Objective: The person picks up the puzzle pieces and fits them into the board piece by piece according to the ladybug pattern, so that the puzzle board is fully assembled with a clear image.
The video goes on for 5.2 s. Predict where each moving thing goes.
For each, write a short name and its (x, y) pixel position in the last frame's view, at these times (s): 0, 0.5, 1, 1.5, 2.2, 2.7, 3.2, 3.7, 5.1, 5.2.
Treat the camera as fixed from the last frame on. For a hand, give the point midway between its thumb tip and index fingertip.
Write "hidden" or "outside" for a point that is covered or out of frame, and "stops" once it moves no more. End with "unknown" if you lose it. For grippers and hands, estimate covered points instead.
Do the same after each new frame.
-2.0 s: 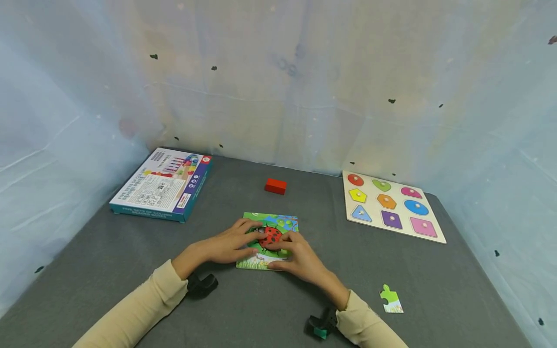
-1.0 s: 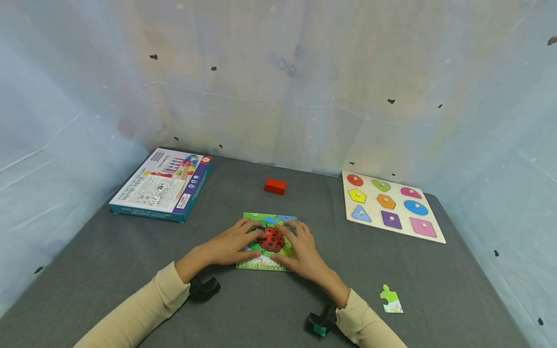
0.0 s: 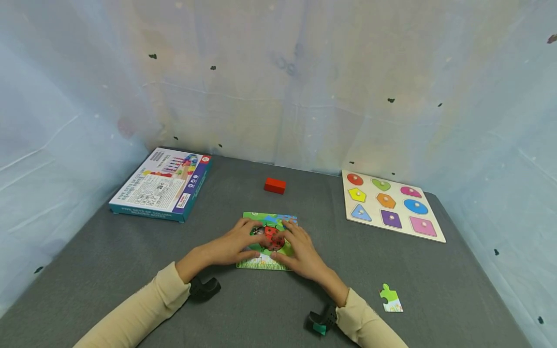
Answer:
right hand: (269, 249) (271, 256) (272, 258) (271, 256) (270, 248) (270, 247) (269, 246) (268, 245) (320, 251) (328, 255)

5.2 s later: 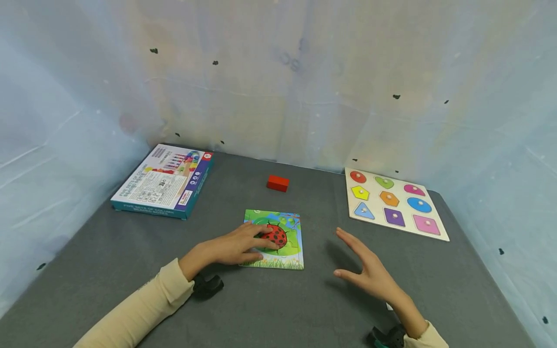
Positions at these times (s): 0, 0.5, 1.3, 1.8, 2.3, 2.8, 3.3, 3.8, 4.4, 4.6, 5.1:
green and white corner puzzle piece: (390, 305) (390, 305) (390, 305) (396, 297) (394, 293) (354, 268) (303, 252) (293, 250) stops
right hand: (332, 253) (356, 271) (380, 290) (381, 295) (379, 293) (342, 272) (293, 258) (281, 257) (278, 257) (280, 251) (287, 253)

